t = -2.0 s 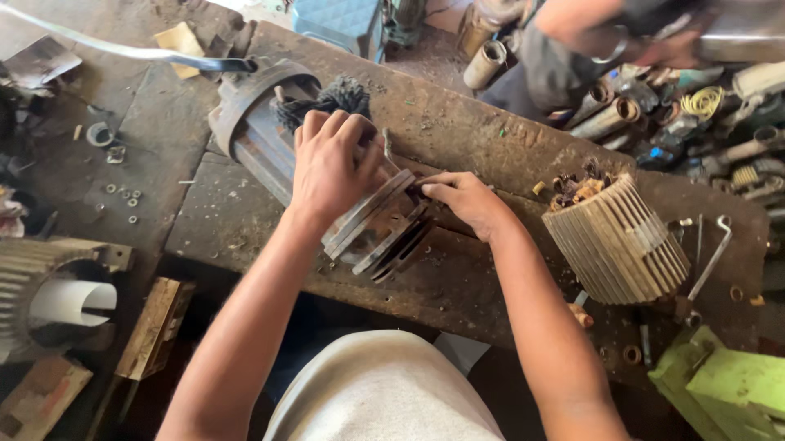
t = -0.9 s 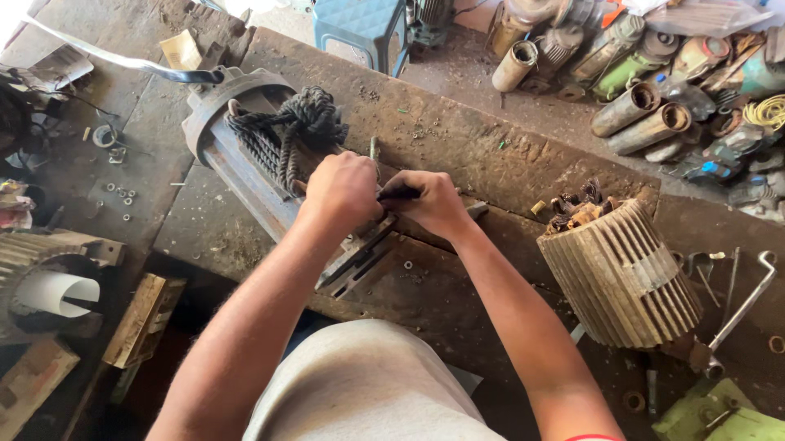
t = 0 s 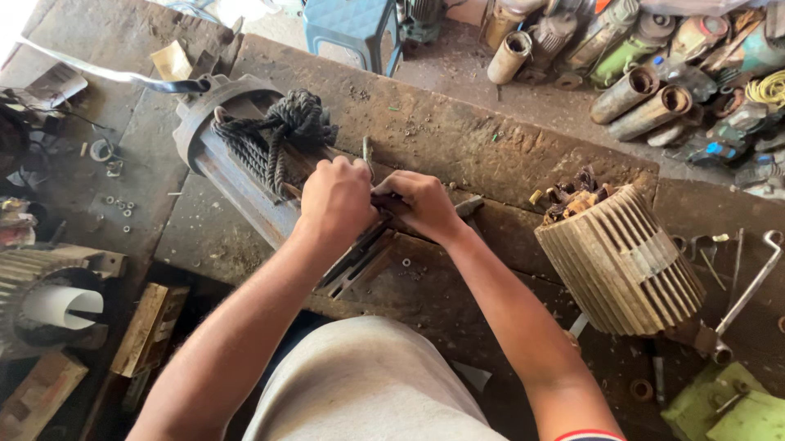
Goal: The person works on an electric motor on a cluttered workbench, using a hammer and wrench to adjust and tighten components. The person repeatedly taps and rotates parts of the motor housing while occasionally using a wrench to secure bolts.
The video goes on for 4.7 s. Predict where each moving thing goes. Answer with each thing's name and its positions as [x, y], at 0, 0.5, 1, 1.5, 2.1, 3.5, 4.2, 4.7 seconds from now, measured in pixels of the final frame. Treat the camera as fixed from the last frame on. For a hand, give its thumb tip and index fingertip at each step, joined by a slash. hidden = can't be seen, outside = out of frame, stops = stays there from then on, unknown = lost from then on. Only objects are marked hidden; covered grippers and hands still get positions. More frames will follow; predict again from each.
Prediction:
left hand: [366, 205]/[354, 182] [367, 209]/[353, 190] [370, 211]/[357, 179] [372, 203]/[363, 186] [290, 189]/[287, 179] [150, 244]/[141, 240] [132, 212]/[116, 211] [242, 232]/[257, 217]
right hand: [380, 203]/[378, 193] [380, 204]/[378, 192] [377, 208]/[375, 181] [406, 265]/[409, 252] [411, 273]/[414, 258] [355, 214]/[363, 204] [351, 220]/[360, 214] [321, 216]/[326, 205]

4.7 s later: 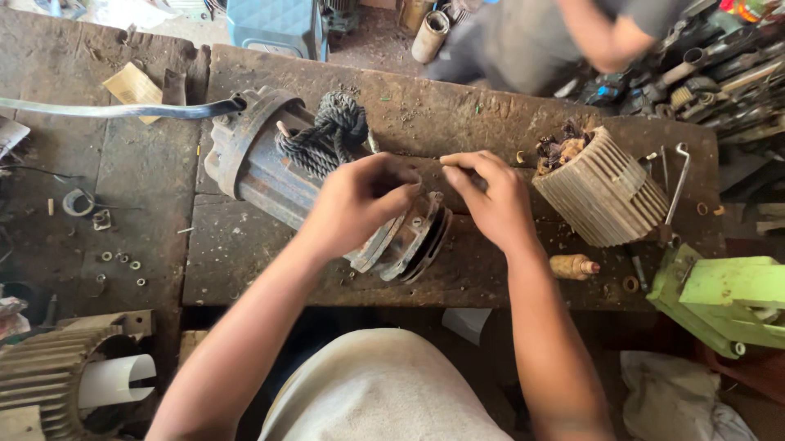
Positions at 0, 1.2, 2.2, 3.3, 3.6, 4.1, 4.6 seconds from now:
small metal nut: [416, 179] [438, 186] [439, 186] [439, 185] [438, 186] [441, 186] hidden
left hand: [412, 194]/[414, 179] [388, 135]/[380, 130] [389, 137]/[379, 133] [390, 137]/[381, 133] [389, 137]/[381, 130] [389, 137]/[381, 129] [339, 191]/[333, 173]
right hand: [451, 173]/[449, 163] [442, 196]/[447, 181] [441, 192]/[444, 177] [445, 190]/[447, 180] [442, 191]/[447, 181] [442, 194]/[446, 179] [504, 159]/[503, 156]

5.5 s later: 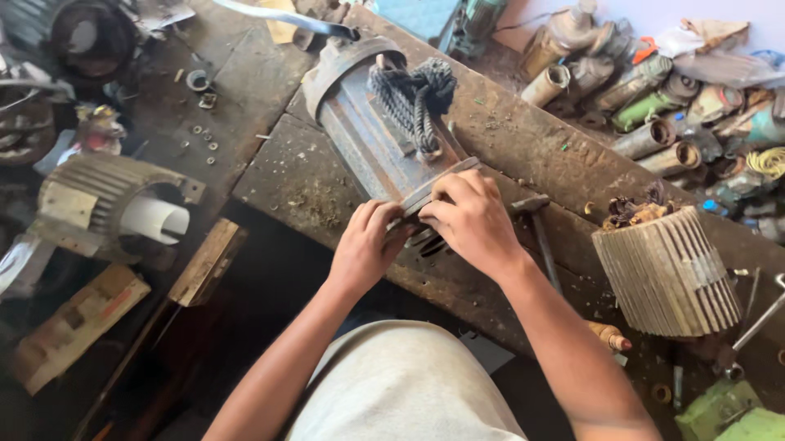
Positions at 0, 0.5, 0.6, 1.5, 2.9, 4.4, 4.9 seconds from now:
left hand: [408, 230]/[401, 209] [419, 239]/[409, 217] [421, 238]/[412, 214] [415, 230]/[399, 201] [390, 239]/[384, 209] [219, 167]/[204, 162] [248, 173]/[242, 175]
right hand: [429, 221]/[429, 212] [434, 231]/[430, 220] [435, 228]/[428, 218] [421, 223]/[422, 209] [538, 168]/[543, 166] [490, 270]/[495, 265] [380, 265]/[383, 253]

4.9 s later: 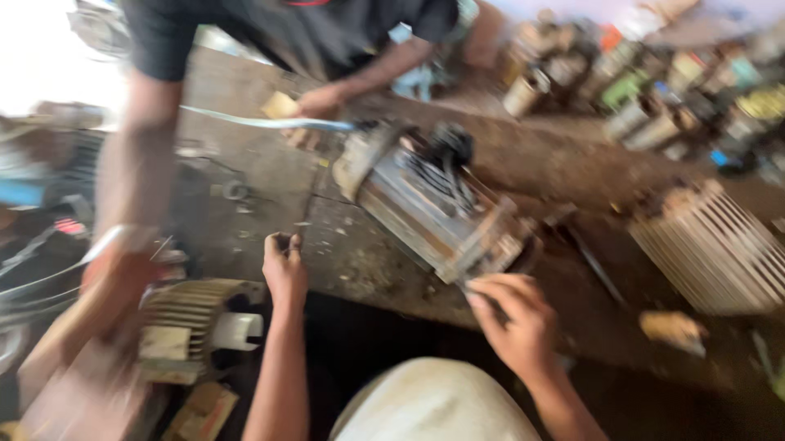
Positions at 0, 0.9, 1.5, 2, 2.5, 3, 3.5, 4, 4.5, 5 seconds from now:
short steel bolt: hidden [417, 278] [419, 280] [429, 266] [409, 264] stops
left hand: [297, 240]/[291, 243] [427, 280]/[426, 280] [432, 283]/[430, 282] [445, 269]/[441, 268] [416, 266]/[414, 273] [414, 267]/[414, 274] stops
right hand: [474, 292]/[475, 281] [472, 263]/[478, 262] [465, 273]/[477, 255] [481, 278]/[487, 270] [473, 269]/[479, 263] [470, 262]/[483, 255] stops

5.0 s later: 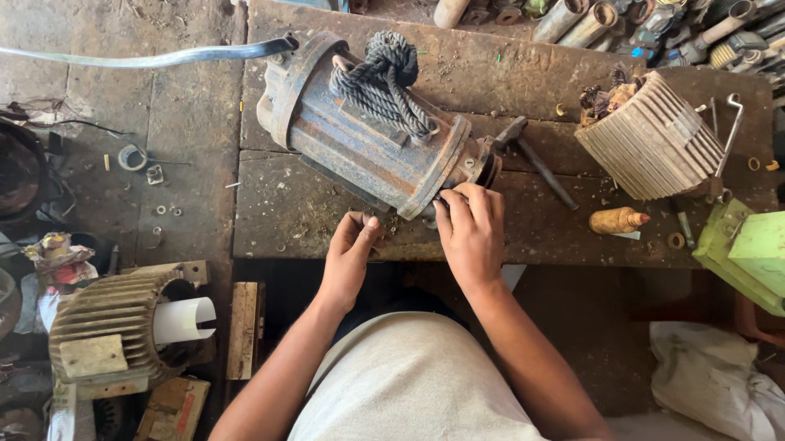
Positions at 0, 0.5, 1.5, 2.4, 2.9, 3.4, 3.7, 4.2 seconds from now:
small metal nut: [438, 197] [438, 198] [438, 204] [462, 192] hidden hidden hidden hidden
short steel bolt: [367, 220] [368, 221] [323, 202] [255, 193] [346, 217] [402, 227] [416, 206] [407, 209]
left hand: [373, 222]/[376, 230] [375, 223]/[377, 231] [335, 210]/[324, 210] [264, 195]/[257, 184] [357, 216]/[347, 208] [412, 227]/[403, 219] [416, 204]/[418, 197] [411, 200]/[415, 202]
right hand: [436, 202]/[445, 192] [437, 202]/[444, 194] [439, 210]/[444, 200] [459, 195]/[467, 187] [490, 201]/[495, 191] [469, 134]/[475, 129] [489, 163]/[490, 159] [426, 227]/[421, 220]

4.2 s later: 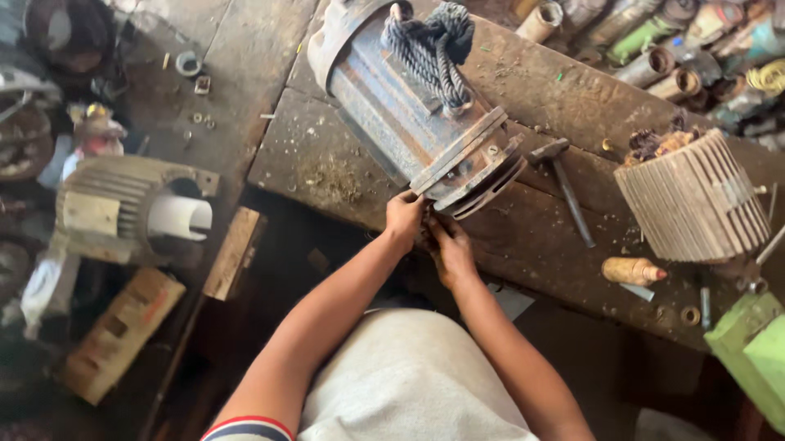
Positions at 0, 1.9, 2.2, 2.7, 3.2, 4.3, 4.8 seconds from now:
short steel bolt: [421, 202] hidden [384, 199] [390, 198] [396, 196] [385, 196] [389, 199]
left hand: [427, 193]/[430, 197] [362, 200]/[366, 195] [369, 198]/[373, 195] [383, 197]/[387, 193] [386, 200]/[387, 198] [402, 202]/[385, 185] [403, 204]/[386, 189]
right hand: [432, 222]/[430, 215] [387, 198]/[387, 200] [399, 184]/[396, 188] [399, 190]/[400, 196] [410, 194]/[404, 195] [398, 209]/[401, 191] [399, 199]/[382, 187]

